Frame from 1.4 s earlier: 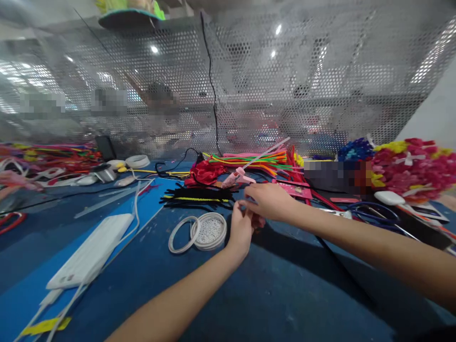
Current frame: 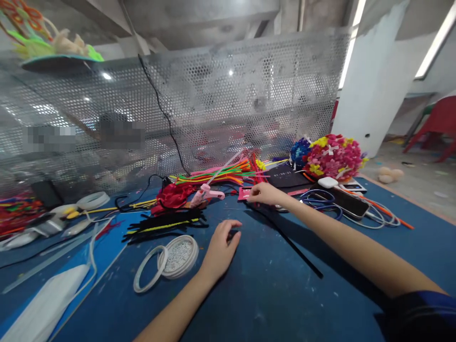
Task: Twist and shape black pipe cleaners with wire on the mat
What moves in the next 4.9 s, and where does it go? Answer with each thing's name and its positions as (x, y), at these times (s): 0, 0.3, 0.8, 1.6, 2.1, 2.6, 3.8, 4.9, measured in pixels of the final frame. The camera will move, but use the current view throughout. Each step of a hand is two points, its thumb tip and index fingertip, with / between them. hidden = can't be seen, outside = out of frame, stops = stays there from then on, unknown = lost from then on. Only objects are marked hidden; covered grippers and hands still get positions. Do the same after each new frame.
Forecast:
black pipe cleaner: (286, 238) (297, 232) (270, 205) (265, 124) (322, 198) (337, 286) (324, 191) (319, 247)
thin metal wire: (229, 218) (229, 218) (229, 218) hidden hidden (266, 216) hidden hidden
left hand: (242, 234)/(243, 228) (245, 244)/(252, 242) (244, 241)/(247, 245) (248, 239)/(246, 246) (253, 226)/(253, 227) (300, 225)/(294, 227) (284, 207)/(283, 210) (302, 227)/(298, 228)
right hand: (244, 201)/(252, 203) (250, 207)/(252, 208) (278, 159)/(273, 152) (269, 179)/(281, 187) (291, 206)/(289, 205) (293, 220)/(284, 219) (298, 210)/(289, 209) (318, 229)/(302, 228)

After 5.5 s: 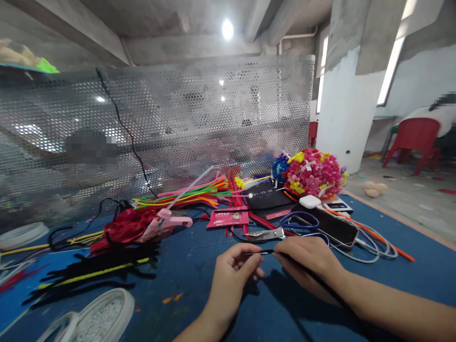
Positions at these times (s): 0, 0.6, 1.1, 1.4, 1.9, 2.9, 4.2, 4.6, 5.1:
black pipe cleaner: (324, 286) (337, 289) (344, 209) (331, 215) (334, 216) (323, 308) (331, 314) (344, 315) (356, 308)
thin metal wire: (258, 254) (266, 260) hidden hidden hidden hidden hidden hidden hidden
left hand: (265, 255)/(262, 253) (269, 259)/(271, 260) (258, 264)/(261, 252) (266, 275)/(274, 271) (267, 274)/(273, 269) (268, 269)/(274, 266) (268, 273)/(273, 268) (268, 273)/(273, 270) (271, 280)/(278, 278)
right hand: (281, 257)/(276, 259) (278, 261)/(274, 268) (273, 256)/(278, 261) (271, 276)/(277, 278) (271, 268)/(273, 271) (277, 267)/(276, 275) (278, 269)/(276, 276) (278, 269)/(274, 274) (277, 276)/(276, 284)

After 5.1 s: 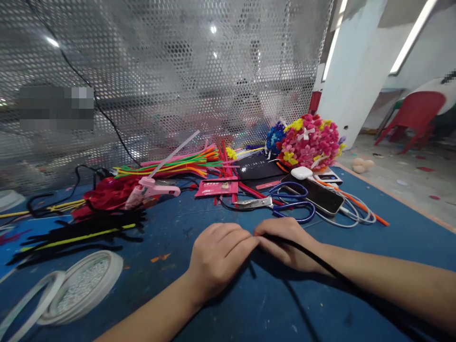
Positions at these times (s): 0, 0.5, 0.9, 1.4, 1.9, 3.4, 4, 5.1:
black pipe cleaner: (328, 267) (331, 265) (335, 261) (336, 258) (337, 245) (328, 275) (342, 256) (329, 268)
left hand: (251, 245)/(258, 243) (249, 237)/(250, 233) (249, 234)/(251, 228) (248, 233)/(249, 227) (243, 234)/(253, 228) (252, 238)/(236, 235) (249, 237)/(252, 233) (250, 235)/(244, 241)
right hand: (257, 241)/(256, 247) (256, 235)/(255, 241) (257, 232)/(256, 238) (257, 232)/(256, 239) (257, 227)/(257, 233) (256, 243)/(250, 245) (257, 237)/(253, 242) (255, 239)/(254, 248)

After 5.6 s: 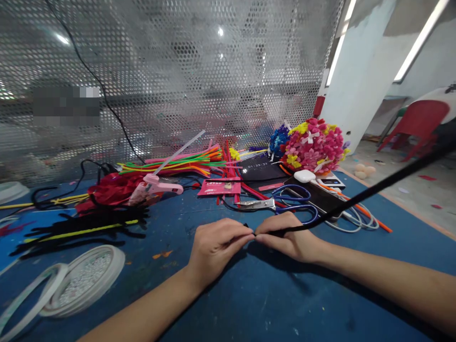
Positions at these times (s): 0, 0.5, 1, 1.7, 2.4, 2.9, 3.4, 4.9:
black pipe cleaner: (349, 203) (347, 219) (350, 216) (354, 222) (313, 188) (321, 186) (318, 184) (318, 180)
right hand: (257, 240)/(254, 245) (257, 236)/(256, 242) (258, 233)/(256, 239) (257, 239)/(255, 246) (256, 238)/(256, 243) (256, 234)/(257, 239) (257, 231)/(258, 236) (256, 230)/(257, 235)

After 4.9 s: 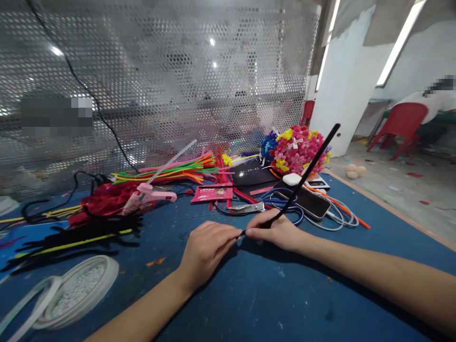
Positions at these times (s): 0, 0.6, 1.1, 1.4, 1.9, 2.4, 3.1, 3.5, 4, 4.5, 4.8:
black pipe cleaner: (299, 185) (315, 223) (286, 200) (273, 269) (286, 283) (285, 278) (330, 253) (292, 197) (268, 196) (289, 272) (296, 227)
left hand: (237, 240)/(244, 236) (241, 245)/(242, 245) (241, 238)/(241, 249) (243, 238)/(239, 250) (240, 250)/(245, 245) (242, 233)/(239, 248) (239, 240)/(240, 240) (238, 240)/(241, 238) (231, 251)/(242, 247) (239, 238)/(242, 245) (245, 246)/(246, 241)
right hand: (245, 235)/(247, 239) (246, 242)/(243, 247) (244, 242)/(244, 247) (248, 244)/(254, 252) (251, 247)/(249, 250) (250, 239)/(249, 244) (246, 239)/(245, 243) (245, 240)/(246, 245) (249, 248)/(252, 251) (248, 242)/(248, 245) (248, 245)/(249, 245)

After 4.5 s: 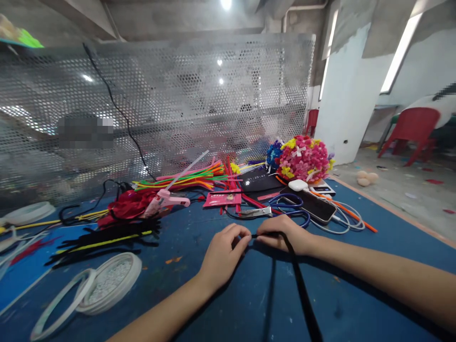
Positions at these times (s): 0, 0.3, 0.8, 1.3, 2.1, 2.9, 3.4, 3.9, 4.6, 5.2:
black pipe cleaner: (296, 268) (302, 226) (302, 196) (300, 194) (301, 199) (262, 278) (244, 280) (254, 240) (248, 216) (231, 226)
left hand: (250, 236)/(252, 243) (255, 243)/(256, 239) (251, 240)/(254, 242) (252, 237)/(254, 241) (256, 247)/(260, 249) (251, 235)/(251, 242) (253, 242)/(252, 245) (255, 248)/(255, 250) (248, 238)/(248, 241) (246, 249)/(253, 250)
right hand: (258, 240)/(258, 243) (257, 243)/(259, 243) (257, 239)/(260, 243) (259, 239)/(258, 239) (252, 238)/(255, 241) (259, 239)/(256, 243) (256, 247)/(257, 242) (261, 252)/(249, 240) (256, 232)/(261, 220) (257, 243)/(252, 242)

